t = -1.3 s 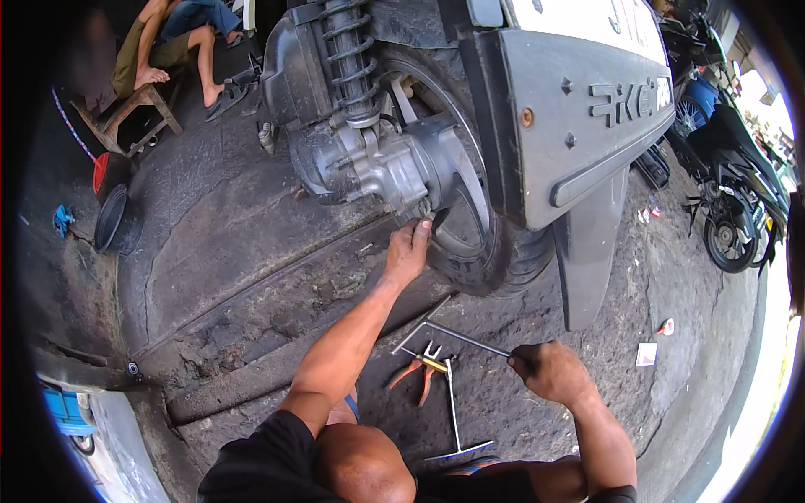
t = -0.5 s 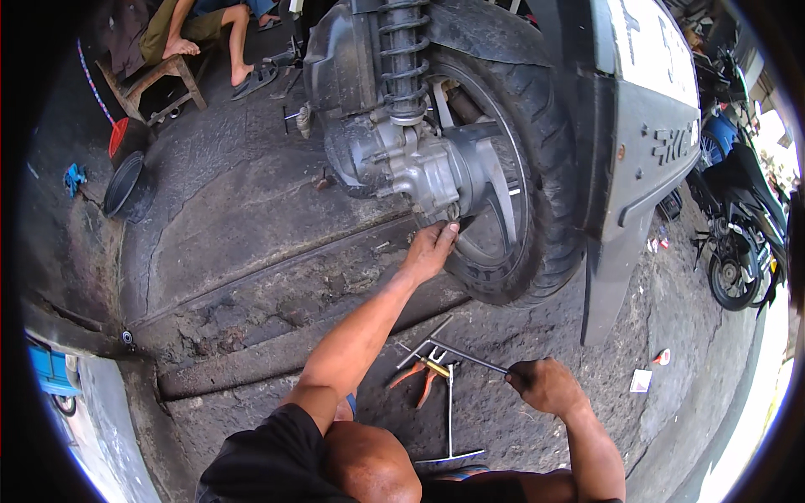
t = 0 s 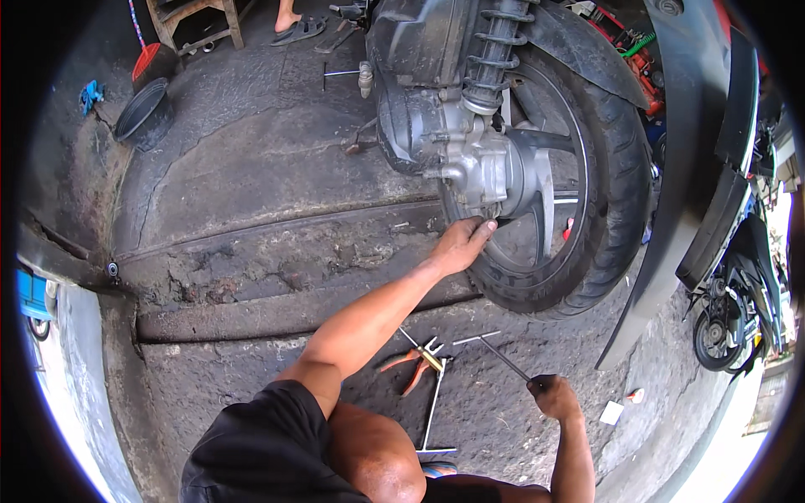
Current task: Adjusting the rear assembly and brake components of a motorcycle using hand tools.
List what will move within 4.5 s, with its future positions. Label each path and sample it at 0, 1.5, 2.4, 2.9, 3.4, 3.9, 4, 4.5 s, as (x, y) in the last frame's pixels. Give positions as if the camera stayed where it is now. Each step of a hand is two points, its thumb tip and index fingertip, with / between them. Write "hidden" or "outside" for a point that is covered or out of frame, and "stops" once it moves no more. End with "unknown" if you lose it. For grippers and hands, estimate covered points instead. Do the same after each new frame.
steel T-handle wrench: (506, 360) (497, 395) stops
yellow-handled screwdriver: (425, 353) (425, 353) (425, 353) (446, 316) (492, 253) (490, 242) (483, 245) (469, 238)
scooter rear wheel: (538, 171) (538, 171) (535, 190) (532, 190) (530, 194) (537, 193) (535, 196) (545, 203)
left hand: (494, 218)/(484, 239) (509, 222)/(500, 195) (521, 216)/(536, 188) (521, 219)/(520, 189) (517, 214)/(519, 187) (513, 214)/(531, 180) (518, 212)/(549, 170) (544, 196)/(588, 142)
right hand: (530, 382)/(532, 379) (512, 399)/(513, 396) (468, 346)/(470, 346) (455, 330)/(459, 321) (523, 258)/(525, 257) (530, 249)/(531, 256) (530, 245)/(524, 250) (524, 243)/(517, 241)

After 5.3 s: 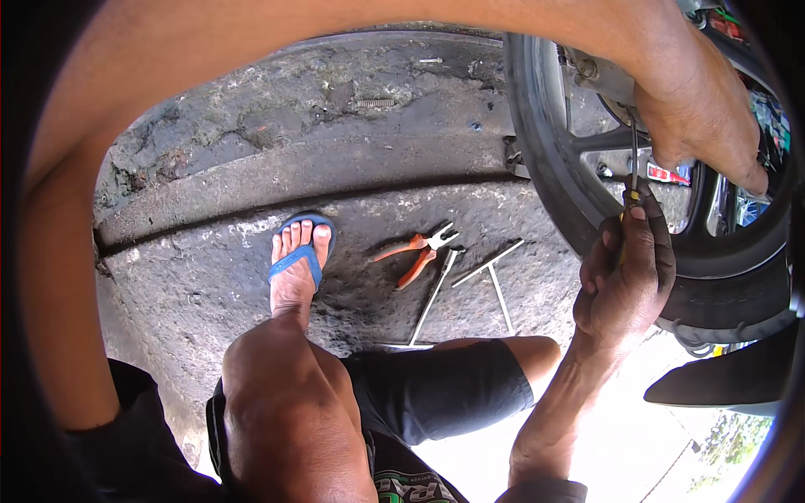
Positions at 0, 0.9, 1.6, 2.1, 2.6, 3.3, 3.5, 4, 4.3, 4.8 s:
yellow-handled screwdriver: (634, 194) (608, 222) (378, 280) stops
scooter rear wheel: (679, 170) (704, 119) (700, 109) (701, 100) stops
left hand: (682, 163)/(752, 181) (657, 147)/(675, 139) (582, 143)/(574, 104) (586, 106)/(577, 108) (601, 108)/(589, 123) (587, 102)/(562, 110) (577, 78)/(565, 91) (580, 92)/(569, 101) (580, 96)/(568, 104) (582, 83)/(583, 103)
right hand: (639, 199)/(628, 181) (614, 214)/(603, 199) (462, 236)/(466, 229) (500, 245)/(502, 229) (534, 220)/(539, 199) (611, 103)/(609, 128) (614, 104)/(616, 131) (606, 104)/(611, 131) stops

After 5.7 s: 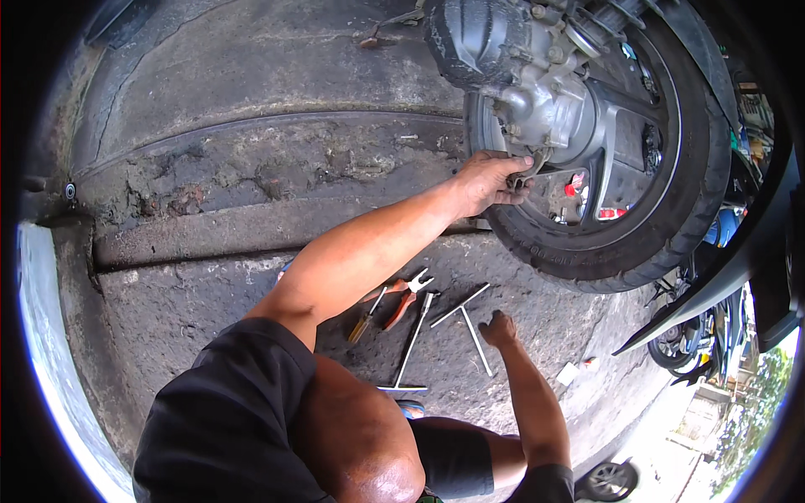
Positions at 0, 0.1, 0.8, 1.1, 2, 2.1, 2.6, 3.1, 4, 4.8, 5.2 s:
steel T-handle wrench: (475, 338) (473, 337) (490, 332) (513, 247) (519, 241) (495, 252) (503, 243) (529, 231) (505, 244) (527, 238) (500, 237)
left hand: (534, 157)/(533, 167) (530, 159)/(528, 168) (526, 159)/(526, 164) (523, 158)/(521, 165) (521, 158)/(523, 163) (521, 158)/(523, 164) (522, 159)/(520, 165) (511, 168)/(522, 171) (507, 177)/(522, 172) (502, 178)/(518, 173) (504, 178)/(514, 180)
right hand: (478, 322)/(489, 314) (473, 337)/(486, 328) (509, 363)/(509, 352) (532, 295)/(534, 280) (533, 294)/(535, 279) (528, 296)/(527, 280) (528, 296)/(530, 281) (530, 289)/(531, 277) (527, 292)/(527, 285) (529, 287)/(532, 286) (531, 294)/(530, 288)

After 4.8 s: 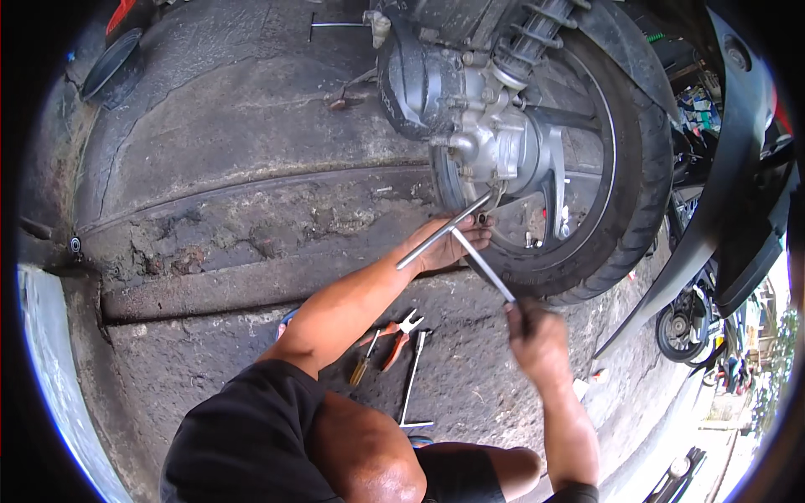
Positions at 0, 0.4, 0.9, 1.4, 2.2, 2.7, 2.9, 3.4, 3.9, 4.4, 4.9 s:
steel T-handle wrench: (484, 265) (465, 270) (501, 265) (517, 249) (524, 364) (510, 370) (503, 369) (479, 378) (468, 383) stops
metal brake arm lever: (493, 206) (492, 207) (495, 209) (497, 208) (501, 208) (487, 198) (485, 194) (481, 196) (487, 197) (482, 190) (476, 193)
left hand: (473, 215)/(488, 208) (475, 215)/(485, 215) (480, 215)/(493, 216) (482, 220)/(491, 221) (505, 213)/(481, 203) (492, 204)/(475, 198) (486, 202)/(469, 197) (472, 172)/(480, 188) (480, 169)/(491, 192) (470, 175)/(485, 192) (458, 187)/(454, 192)
right hand: (507, 310)/(511, 309) (507, 316)/(506, 311) (541, 327)/(542, 313) (555, 313)/(561, 302) (555, 389)/(552, 390) (529, 399)/(529, 400) (515, 398)/(514, 398) (473, 405)/(471, 406) (462, 410)/(461, 412) stops

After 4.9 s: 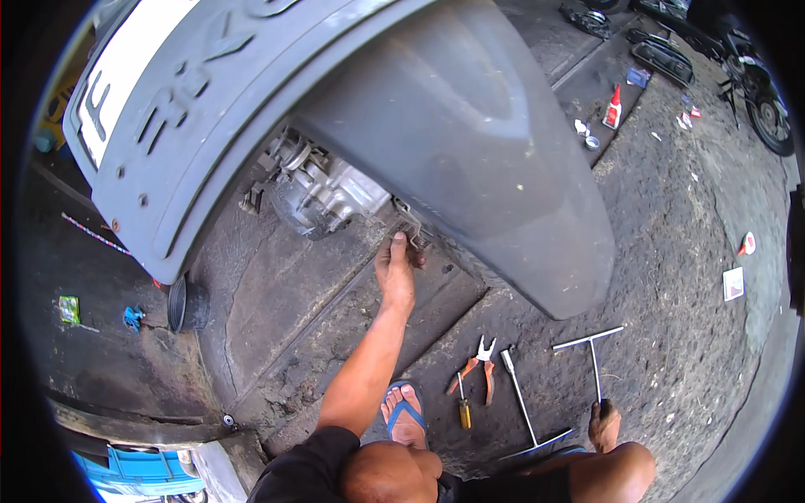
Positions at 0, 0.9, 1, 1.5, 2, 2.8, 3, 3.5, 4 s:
steel T-handle wrench: (596, 371) (595, 370) (596, 368) (596, 371) (597, 370) (596, 372) (597, 372) (600, 367) (576, 359)
yellow-handled screwdriver: (463, 402) (463, 402) (463, 402) (463, 404) (409, 284) (408, 250) (402, 248) (399, 246) hidden
left hand: (400, 230)/(411, 232) (419, 239)/(406, 223) (425, 265)/(419, 253) (474, 404)/(449, 406) (417, 277)/(423, 288) (404, 227)/(422, 252) (406, 228)/(416, 253) (414, 230)/(419, 253) (491, 358)/(482, 363)
right hand: (599, 401)/(600, 405) (596, 403)/(598, 406) (597, 400)/(599, 404) (596, 402)/(597, 407) (596, 401)/(597, 406) (596, 403)/(596, 407) (596, 404)/(596, 408) (604, 395)/(604, 405) (606, 376)/(614, 373)

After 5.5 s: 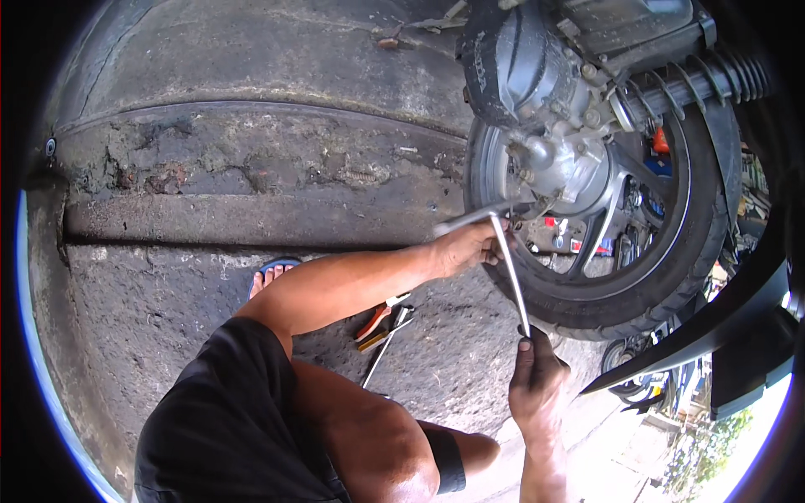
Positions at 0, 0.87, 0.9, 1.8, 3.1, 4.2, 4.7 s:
steel T-handle wrench: (513, 274) (526, 276) (524, 279) (531, 276) (522, 275) (527, 289) (502, 300)
left hand: (507, 220)/(510, 229) (501, 216)/(509, 227) (498, 217)/(506, 228) (502, 215)/(508, 225) (505, 224)/(510, 232) (527, 230)/(514, 219) (520, 222)/(504, 205)
right hand: (529, 340)/(528, 328) (535, 347)/(533, 339) (536, 345)/(534, 339) (546, 341)/(543, 341) (545, 336)/(544, 333) (547, 360)/(543, 351) (525, 363)/(528, 349)

